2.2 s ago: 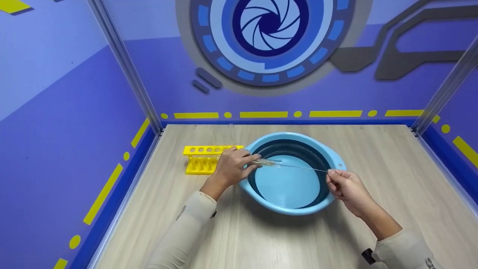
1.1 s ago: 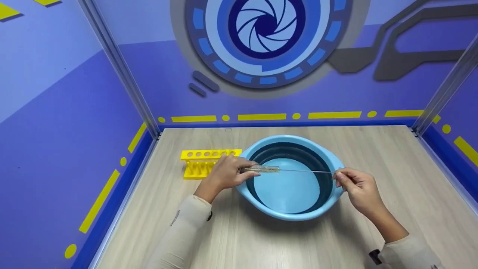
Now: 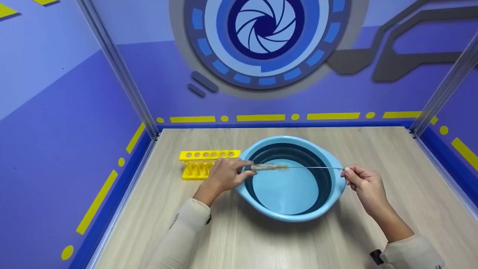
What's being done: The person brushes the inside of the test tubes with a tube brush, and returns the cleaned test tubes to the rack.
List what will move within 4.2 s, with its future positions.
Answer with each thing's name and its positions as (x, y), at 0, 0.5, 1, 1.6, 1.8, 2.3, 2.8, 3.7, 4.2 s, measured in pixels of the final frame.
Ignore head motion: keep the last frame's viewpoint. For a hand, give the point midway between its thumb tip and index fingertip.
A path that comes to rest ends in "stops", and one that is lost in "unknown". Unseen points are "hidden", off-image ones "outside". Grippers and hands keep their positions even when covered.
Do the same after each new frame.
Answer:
wire-handled tube brush: (300, 167) (305, 168) (309, 166) (312, 164) (315, 163) (317, 163) (318, 166) (307, 166) (294, 166)
right hand: (344, 175) (352, 173) (356, 174) (358, 173) (360, 170) (365, 170) (365, 175) (350, 175) (338, 174)

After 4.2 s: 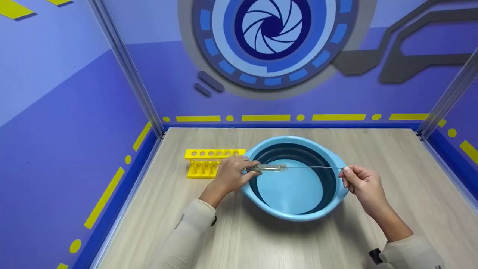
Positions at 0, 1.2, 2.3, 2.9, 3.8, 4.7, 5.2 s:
clear glass test tube: (251, 167) (263, 165) (267, 164) (267, 166) (263, 173) (265, 172) (268, 174)
wire-handled tube brush: (299, 167) (278, 169) (280, 167) (279, 167) (276, 176) (279, 175) (281, 177)
left hand: (264, 170) (280, 170) (280, 166) (275, 169) (273, 179) (276, 178) (278, 181)
right hand: (343, 175) (313, 183) (318, 179) (318, 178) (317, 182) (318, 189) (320, 190)

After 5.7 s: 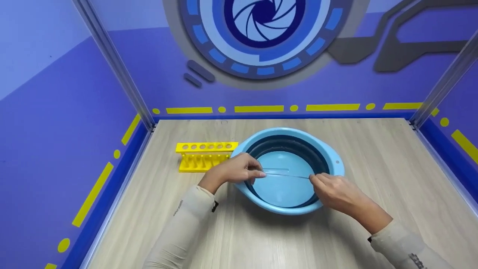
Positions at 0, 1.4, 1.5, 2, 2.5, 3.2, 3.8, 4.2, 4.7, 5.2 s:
clear glass test tube: (258, 170) (255, 164) (255, 164) (254, 167) (255, 162) (253, 157) (249, 161) (246, 161) (243, 159) (241, 156)
wire-handled tube brush: (273, 174) (270, 168) (270, 169) (274, 172) (277, 168) (280, 167) (281, 168) (283, 168) (285, 165) (287, 164)
left hand: (267, 178) (266, 168) (265, 169) (264, 173) (264, 169) (260, 161) (256, 165) (253, 168) (251, 164) (247, 158)
right hand: (313, 185) (309, 187) (310, 186) (314, 184) (317, 182) (319, 188) (322, 185) (327, 182) (330, 183) (332, 184)

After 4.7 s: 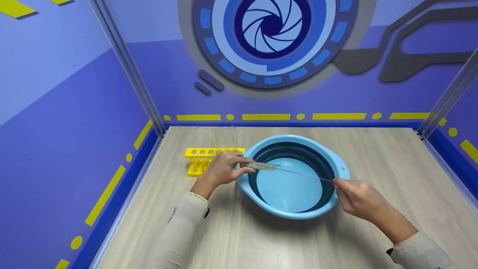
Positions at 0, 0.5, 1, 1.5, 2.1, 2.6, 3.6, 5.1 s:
clear glass test tube: (250, 164) (248, 161) (247, 157) (244, 161) (239, 162) stops
wire-handled tube brush: (291, 171) (293, 170) (293, 169) (295, 170) (298, 171) (301, 172) (307, 170) (308, 167)
left hand: (258, 169) (254, 163) (253, 160) (252, 165) (247, 168) (243, 165) (245, 164) (246, 167)
right hand: (336, 189) (338, 190) (338, 192) (342, 190) (345, 186) (349, 193) (353, 186) (351, 175)

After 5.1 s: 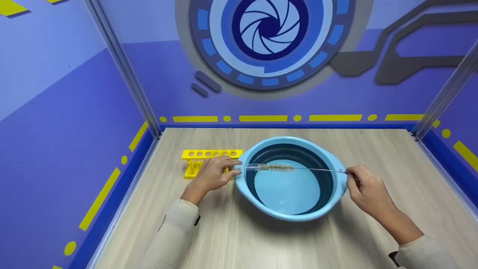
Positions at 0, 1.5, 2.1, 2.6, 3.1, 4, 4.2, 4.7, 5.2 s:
clear glass test tube: (238, 167) (246, 168) (249, 167) (249, 166) (262, 168) (268, 167) (264, 165) (259, 165) (259, 168)
wire-handled tube brush: (306, 169) (297, 171) (297, 168) (292, 166) (279, 170) (277, 169) (275, 168) (272, 168) (272, 172)
left hand: (244, 169) (250, 171) (253, 170) (253, 169) (267, 172) (275, 170) (272, 167) (268, 167) (267, 171)
right hand: (349, 177) (341, 178) (340, 174) (336, 171) (318, 175) (315, 178) (311, 179) (307, 183) (307, 185)

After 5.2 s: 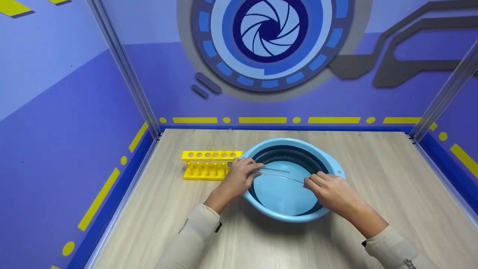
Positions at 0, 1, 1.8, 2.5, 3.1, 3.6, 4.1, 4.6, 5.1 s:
clear glass test tube: (258, 169) (261, 170) (258, 174) (259, 170) (258, 175) (254, 175) (250, 169) stops
wire-handled tube brush: (271, 173) (274, 174) (270, 178) (272, 174) (274, 179) (282, 179) (286, 174) (290, 175) (291, 174)
left hand: (266, 172) (269, 173) (267, 179) (264, 174) (265, 178) (259, 178) (255, 170) stops
right hand: (306, 186) (312, 189) (305, 194) (310, 190) (312, 194) (323, 193) (328, 188) (333, 189) (335, 190)

